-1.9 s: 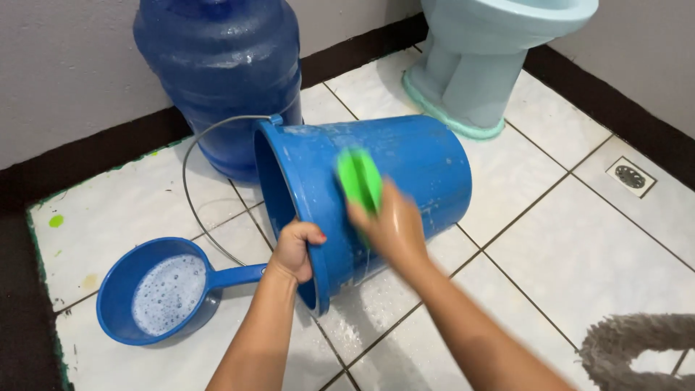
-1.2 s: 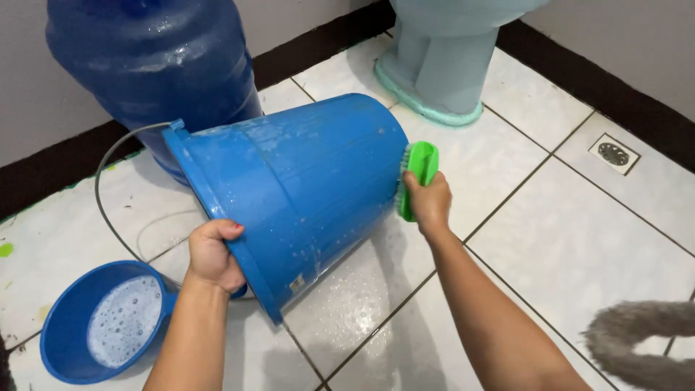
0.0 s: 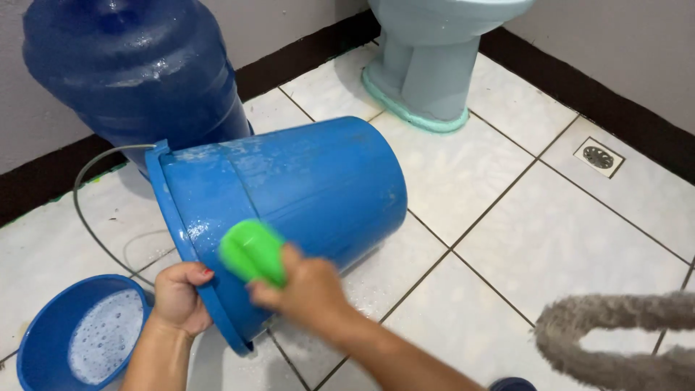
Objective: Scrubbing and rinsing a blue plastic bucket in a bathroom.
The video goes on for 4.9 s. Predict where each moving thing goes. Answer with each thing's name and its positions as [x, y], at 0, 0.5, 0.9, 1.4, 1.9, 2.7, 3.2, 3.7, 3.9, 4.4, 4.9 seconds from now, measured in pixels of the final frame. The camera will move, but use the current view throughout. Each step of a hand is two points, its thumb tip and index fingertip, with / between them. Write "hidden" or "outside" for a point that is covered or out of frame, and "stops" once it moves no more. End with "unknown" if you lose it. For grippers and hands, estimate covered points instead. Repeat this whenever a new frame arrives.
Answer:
blue plastic bucket: [277, 217] [279, 211] [285, 212] [279, 205] [295, 221] [312, 211] [315, 236] [333, 229] [334, 237] [323, 223] [318, 229]
green scrub brush: [255, 256] [276, 265] [389, 241] [377, 187] [417, 183] [255, 266] [268, 214] [292, 251] [269, 247] [272, 267] [326, 250]
left hand: [205, 271]/[244, 249] [210, 260]/[249, 245] [217, 263]/[252, 240] [228, 258]/[258, 243] [228, 265]/[259, 255] [238, 199]/[282, 189] [243, 204]/[302, 200] [247, 179]/[285, 173] [236, 183]/[272, 177] [231, 171]/[270, 164] [252, 228]/[277, 231]
right hand: [264, 271]/[293, 237] [287, 274]/[302, 248] [386, 231]/[380, 241] [362, 188]/[373, 191] [401, 174]/[415, 181] [246, 291]/[271, 249] [250, 216]/[282, 203] [273, 260]/[298, 241] [257, 262]/[292, 241] [267, 308]/[296, 276] [314, 257]/[341, 256]

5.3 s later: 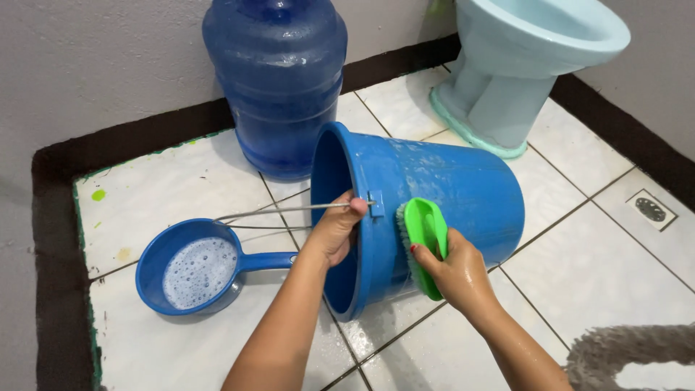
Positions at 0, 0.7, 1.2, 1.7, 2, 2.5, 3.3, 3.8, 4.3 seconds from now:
blue plastic bucket: [413, 213] [418, 218] [409, 226] [396, 214] [389, 205] [391, 197] [380, 188] [384, 194] [383, 199]
green scrub brush: [424, 244] [428, 255] [395, 175] [394, 215] [413, 204] [500, 215] [374, 230] [388, 218] [458, 204]
left hand: [362, 205]/[376, 186] [362, 181]/[416, 187] [339, 177]/[405, 168] [355, 207]/[368, 206] [348, 224]/[374, 215] [328, 175]/[345, 173] [336, 224]/[360, 211] [336, 227]/[363, 214] [331, 231]/[355, 216]
right hand: [413, 246]/[434, 251] [418, 259]/[435, 257] [391, 196]/[423, 188] [386, 228]/[414, 226] [402, 216]/[423, 216] [496, 204]/[500, 215] [392, 236]/[401, 223] [382, 238]/[405, 227] [447, 207]/[462, 211]

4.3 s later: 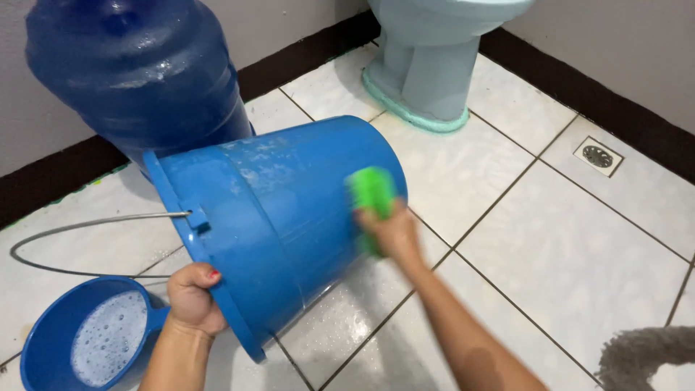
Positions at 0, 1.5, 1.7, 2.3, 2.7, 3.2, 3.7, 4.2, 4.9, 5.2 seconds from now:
blue plastic bucket: [278, 219] [284, 234] [287, 232] [278, 232] [308, 209] [309, 211] [316, 216] [305, 220] [289, 207] [297, 203]
green scrub brush: [371, 204] [389, 188] [337, 206] [394, 192] [335, 236] [265, 248] [292, 191] [363, 221] [315, 220] [348, 268]
left hand: [213, 273]/[251, 245] [233, 322]/[252, 306] [247, 314]/[272, 294] [161, 203]/[218, 191] [238, 215]/[265, 209] [209, 213]/[274, 198] [229, 206]/[292, 191] [265, 264]/[292, 230] [260, 247]/[288, 225] [271, 237]/[270, 240]
right hand: [358, 211]/[380, 210] [376, 182]/[397, 185] [322, 218]/[351, 205] [378, 187]/[401, 190] [321, 245]/[336, 240] [247, 252]/[276, 235] [283, 210]/[320, 196] [353, 223]/[371, 220] [298, 223]/[323, 210] [335, 280]/[354, 256]

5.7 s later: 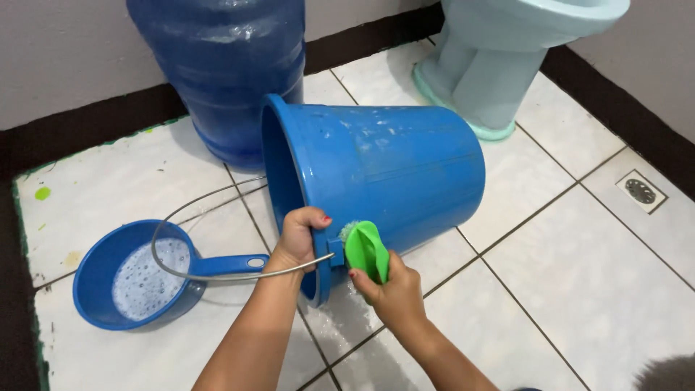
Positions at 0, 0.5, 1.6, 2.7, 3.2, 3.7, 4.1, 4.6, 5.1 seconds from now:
blue plastic bucket: [367, 187] [362, 191] [359, 188] [383, 181] [383, 181] [398, 180] [403, 177] [402, 180] [408, 185]
green scrub brush: [365, 255] [445, 167] [439, 178] [480, 169] [472, 164] [455, 195] [387, 161] [393, 241] [378, 184]
left hand: [324, 218]/[336, 215] [320, 241]/[338, 230] [296, 245]/[321, 230] [276, 314]/[255, 321] [314, 155]/[299, 137] [352, 128]/[389, 142] [332, 152]/[403, 160] [338, 160]/[395, 166] [350, 179]/[388, 180]
right hand: [351, 262]/[371, 240] [431, 159]/[437, 178] [426, 180]/[448, 188] [467, 158]/[487, 170] [461, 156]/[481, 166] [445, 187]/[461, 199] [373, 170]/[397, 167] [378, 227]/[392, 214] [365, 190]/[391, 189]

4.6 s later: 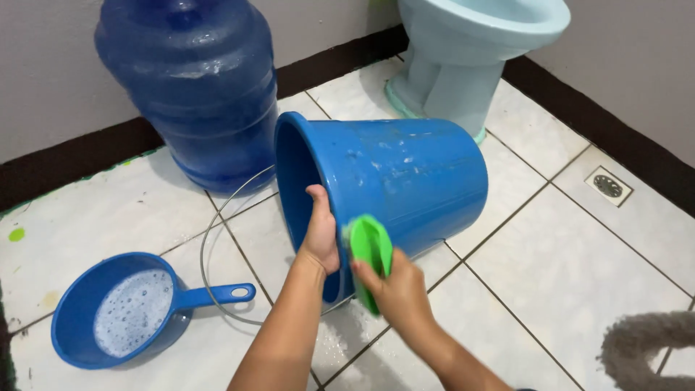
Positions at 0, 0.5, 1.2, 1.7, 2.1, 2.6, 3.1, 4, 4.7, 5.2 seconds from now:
blue plastic bucket: [376, 195] [383, 199] [378, 209] [368, 202] [372, 198] [359, 204] [339, 196] [371, 215] [355, 204] [358, 198]
green scrub brush: [369, 258] [351, 203] [405, 210] [346, 201] [365, 219] [434, 206] [354, 214] [517, 211] [427, 198] [473, 189]
left hand: [310, 184]/[367, 183] [323, 201]/[363, 196] [323, 170]/[368, 175] [310, 173]/[357, 181] [303, 176]/[359, 176] [322, 189]/[365, 194] [332, 250]/[346, 236] [336, 258]/[329, 212] [330, 260]/[332, 240] [330, 210]/[319, 197]
right hand: [353, 247]/[367, 232] [338, 211]/[365, 206] [392, 215]/[420, 208] [333, 215]/[361, 199] [351, 231]/[373, 217] [409, 196]/[429, 207] [351, 225]/[381, 216] [505, 197]/[512, 207] [412, 206]/[433, 206] [461, 182]/[480, 191]

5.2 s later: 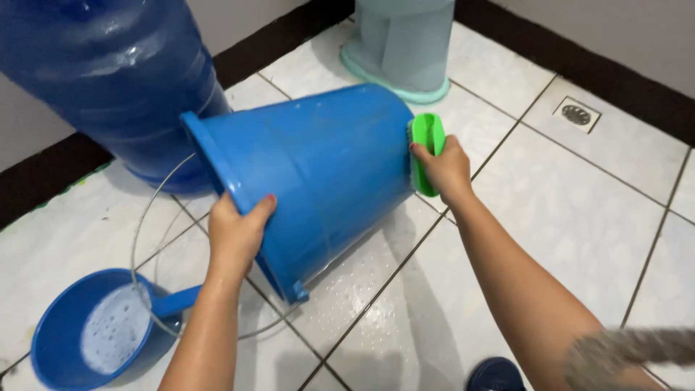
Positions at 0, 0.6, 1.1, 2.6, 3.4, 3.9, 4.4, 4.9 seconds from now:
blue plastic bucket: [304, 182] [300, 190] [306, 199] [323, 188] [309, 178] [307, 185] [299, 184] [298, 172]
green scrub brush: [426, 152] [420, 145] [426, 141] [442, 157] [351, 178] [312, 155] [314, 140] [309, 194]
left hand: [271, 200]/[261, 189] [246, 176]/[191, 150] [260, 236]/[221, 169] [270, 170]/[281, 167] [266, 176]/[308, 178] [271, 188]/[300, 185] [279, 185]/[309, 183] [256, 172]/[309, 170]
right hand: [412, 147]/[435, 154] [404, 154]/[447, 111] [400, 146]/[420, 111] [428, 158]/[462, 118] [340, 190]/[363, 184] [296, 164]/[328, 157] [302, 145]/[333, 142] [299, 213]/[322, 206]

